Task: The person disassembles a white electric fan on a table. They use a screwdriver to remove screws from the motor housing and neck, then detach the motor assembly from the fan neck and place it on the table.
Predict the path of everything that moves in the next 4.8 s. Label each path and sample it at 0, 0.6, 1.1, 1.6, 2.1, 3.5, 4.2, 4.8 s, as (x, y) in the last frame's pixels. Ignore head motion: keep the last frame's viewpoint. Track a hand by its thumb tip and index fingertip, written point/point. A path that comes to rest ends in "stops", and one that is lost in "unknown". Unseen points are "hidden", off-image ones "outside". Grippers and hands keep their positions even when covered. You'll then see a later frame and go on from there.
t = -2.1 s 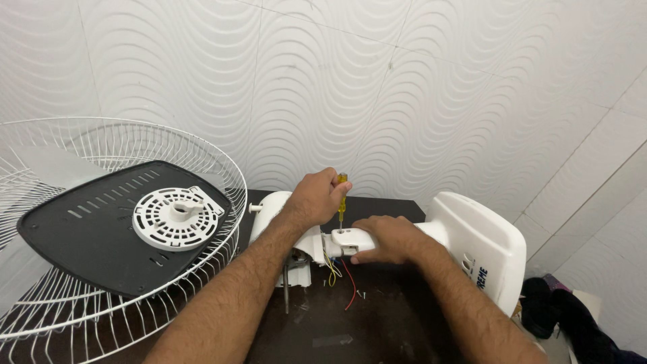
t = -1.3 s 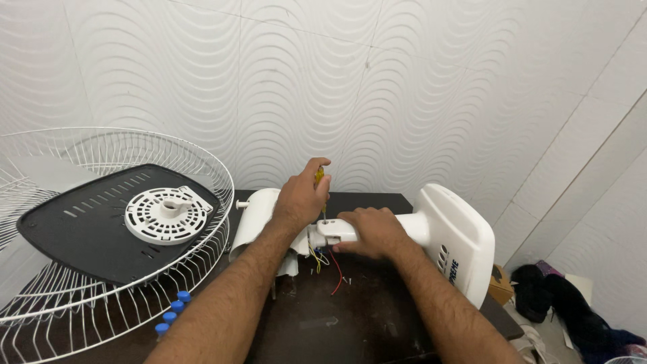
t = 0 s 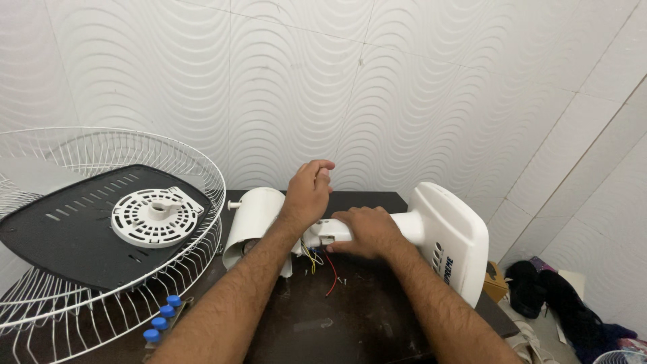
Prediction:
left hand: (323, 169)/(332, 167) (327, 150)/(336, 174) (318, 163)/(328, 176) (318, 161)/(325, 175) (317, 157)/(320, 171) (324, 165)/(322, 167) (344, 179)/(327, 174) (318, 190)/(317, 184)

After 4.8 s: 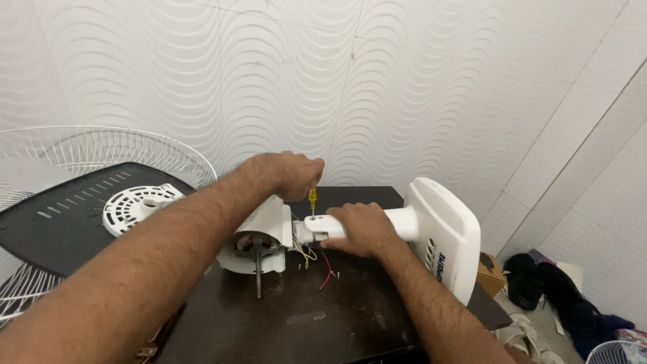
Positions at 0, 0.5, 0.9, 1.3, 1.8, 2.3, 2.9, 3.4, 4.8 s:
yellow-handled screwdriver: (312, 194) (304, 197) (297, 195) (318, 188) (357, 185) (362, 189) (333, 224) (334, 237) (326, 222)
white fan body (base, neck and motor): (384, 223) (384, 225) (382, 224) (382, 224) (384, 227) (362, 204) (363, 194) (361, 198) (357, 193)
left hand: (312, 188)/(310, 182) (309, 186)/(293, 180) (306, 177)/(289, 174) (332, 189)/(318, 182) (317, 251)/(309, 226) (323, 239)/(308, 198) (320, 235)/(308, 203) stops
right hand: (323, 248)/(330, 215) (322, 249)/(330, 216) (321, 247)/(329, 213) (318, 200)/(315, 192) (357, 181)/(362, 176) (362, 188)/(362, 185) (336, 232)/(338, 220) (337, 231)/(327, 245) (338, 237)/(344, 234)

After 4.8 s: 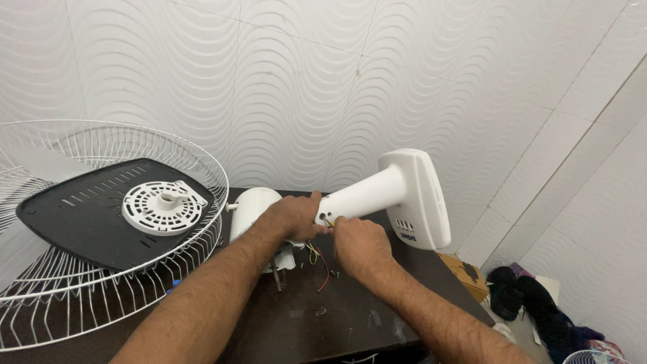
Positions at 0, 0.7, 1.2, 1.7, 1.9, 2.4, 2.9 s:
right hand: (342, 239)/(347, 237) (335, 230)/(342, 235) (339, 221)/(336, 243) (336, 241)/(340, 235) (337, 236)/(340, 232) (333, 227)/(335, 240) (332, 229)/(341, 234)

